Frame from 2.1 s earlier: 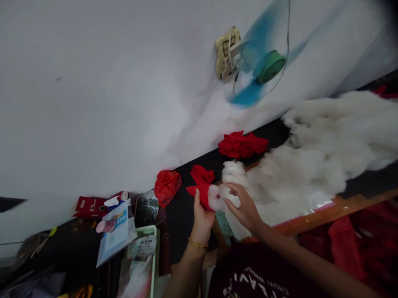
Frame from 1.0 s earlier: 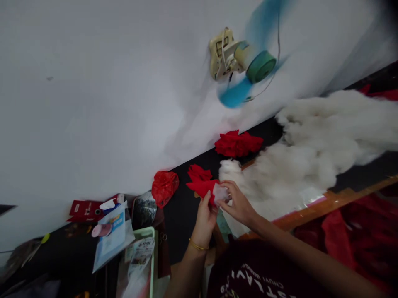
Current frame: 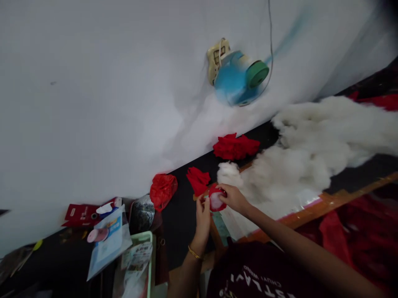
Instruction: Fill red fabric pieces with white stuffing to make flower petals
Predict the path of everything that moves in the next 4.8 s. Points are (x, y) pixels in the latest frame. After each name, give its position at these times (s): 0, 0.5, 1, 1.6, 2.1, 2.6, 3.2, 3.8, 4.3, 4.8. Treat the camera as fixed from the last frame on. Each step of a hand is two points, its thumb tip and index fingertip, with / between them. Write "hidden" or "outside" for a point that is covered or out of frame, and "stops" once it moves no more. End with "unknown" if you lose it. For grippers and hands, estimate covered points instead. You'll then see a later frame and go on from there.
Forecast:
right hand: (222, 196)/(214, 190) (225, 203)/(217, 190) (223, 200)/(219, 190) (223, 208)/(218, 203) (223, 201)/(218, 195) (221, 202)/(218, 197) (223, 200)/(216, 192) (216, 214)/(209, 212) (217, 220)/(213, 218) (219, 217)/(214, 215)

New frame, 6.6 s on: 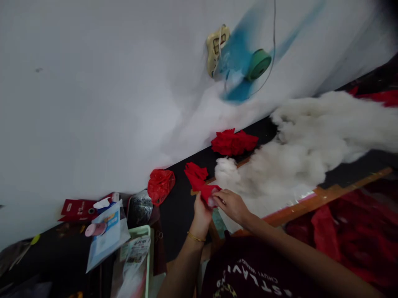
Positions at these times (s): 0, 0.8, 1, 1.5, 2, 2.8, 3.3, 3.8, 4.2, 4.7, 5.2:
right hand: (218, 198)/(214, 199) (218, 192)/(215, 195) (215, 205)/(215, 194) (218, 202)/(213, 199) (218, 201)/(213, 196) (221, 194)/(217, 193) (218, 199)/(215, 199) (219, 201)/(219, 202) (216, 200)/(221, 203) (218, 195)/(214, 195) (216, 206)/(209, 210)

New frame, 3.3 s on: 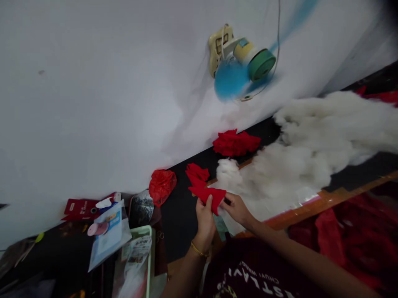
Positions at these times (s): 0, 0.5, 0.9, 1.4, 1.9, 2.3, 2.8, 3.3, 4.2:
red fabric petal: (210, 195) (210, 194) (207, 192) (213, 193) (208, 193) (208, 198) (213, 198) (224, 197) (215, 196)
tuft of white stuffing: hidden hidden (216, 202) (216, 203) (215, 204) (215, 204) hidden hidden (225, 208)
left hand: (211, 194)/(208, 191) (215, 199)/(211, 192) (211, 198)/(207, 192) (214, 196)/(213, 185) (209, 189)/(205, 184) (202, 190)/(209, 189) (215, 196)/(210, 188) (233, 200)/(225, 192) (222, 196)/(222, 196)
right hand: (219, 202)/(216, 202) (221, 204)/(221, 205) (218, 203)/(223, 205) (220, 197)/(216, 197) (217, 209)/(211, 212) (224, 210)/(213, 203) (230, 202)/(224, 192) (227, 211)/(224, 203) (226, 194)/(223, 193)

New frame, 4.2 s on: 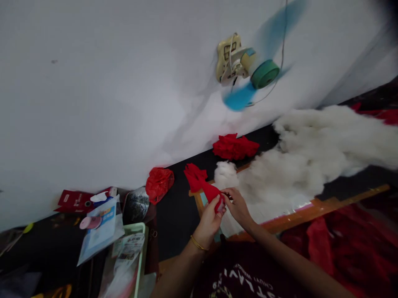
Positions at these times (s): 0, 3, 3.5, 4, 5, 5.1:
red fabric petal: (212, 195) (298, 201) hidden hidden hidden hidden
left hand: (219, 196)/(219, 196) (238, 218)/(234, 204) unknown
right hand: (223, 194)/(220, 194) (295, 199)/(290, 198) unknown

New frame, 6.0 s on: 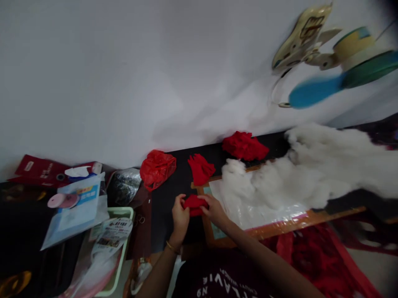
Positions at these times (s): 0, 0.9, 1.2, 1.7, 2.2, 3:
red fabric petal: (195, 204) (204, 204) (204, 204) (204, 204) (206, 207) (223, 211)
tuft of white stuffing: hidden (251, 181) (236, 198) (235, 212) (240, 226) (223, 206)
left hand: (186, 209)/(186, 197) (216, 212)/(218, 206) (238, 203)/(233, 195) (232, 207)/(231, 215) (222, 226)/(221, 214) (215, 206)/(218, 205)
right hand: (202, 207)/(197, 198) (251, 178)/(250, 178) (242, 197)/(240, 194) (242, 208)/(239, 207) (245, 223)/(243, 224) (227, 208)/(226, 208)

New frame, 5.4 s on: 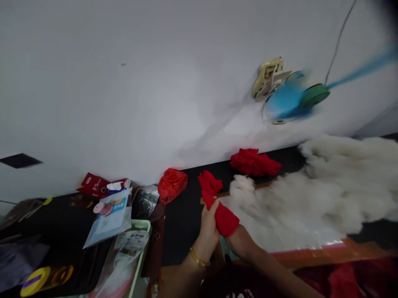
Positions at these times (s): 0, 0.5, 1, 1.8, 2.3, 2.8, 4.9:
red fabric petal: (223, 217) (224, 215) (234, 225) (229, 228) (230, 228) (234, 229) (235, 232)
left hand: (220, 200)/(216, 199) (221, 200)/(218, 200) (229, 208)/(226, 206) (225, 203)/(220, 198) (219, 202)/(219, 201) (217, 200)/(227, 201) (222, 202)/(228, 204)
right hand: (221, 223)/(215, 207) (231, 236)/(222, 228) unknown

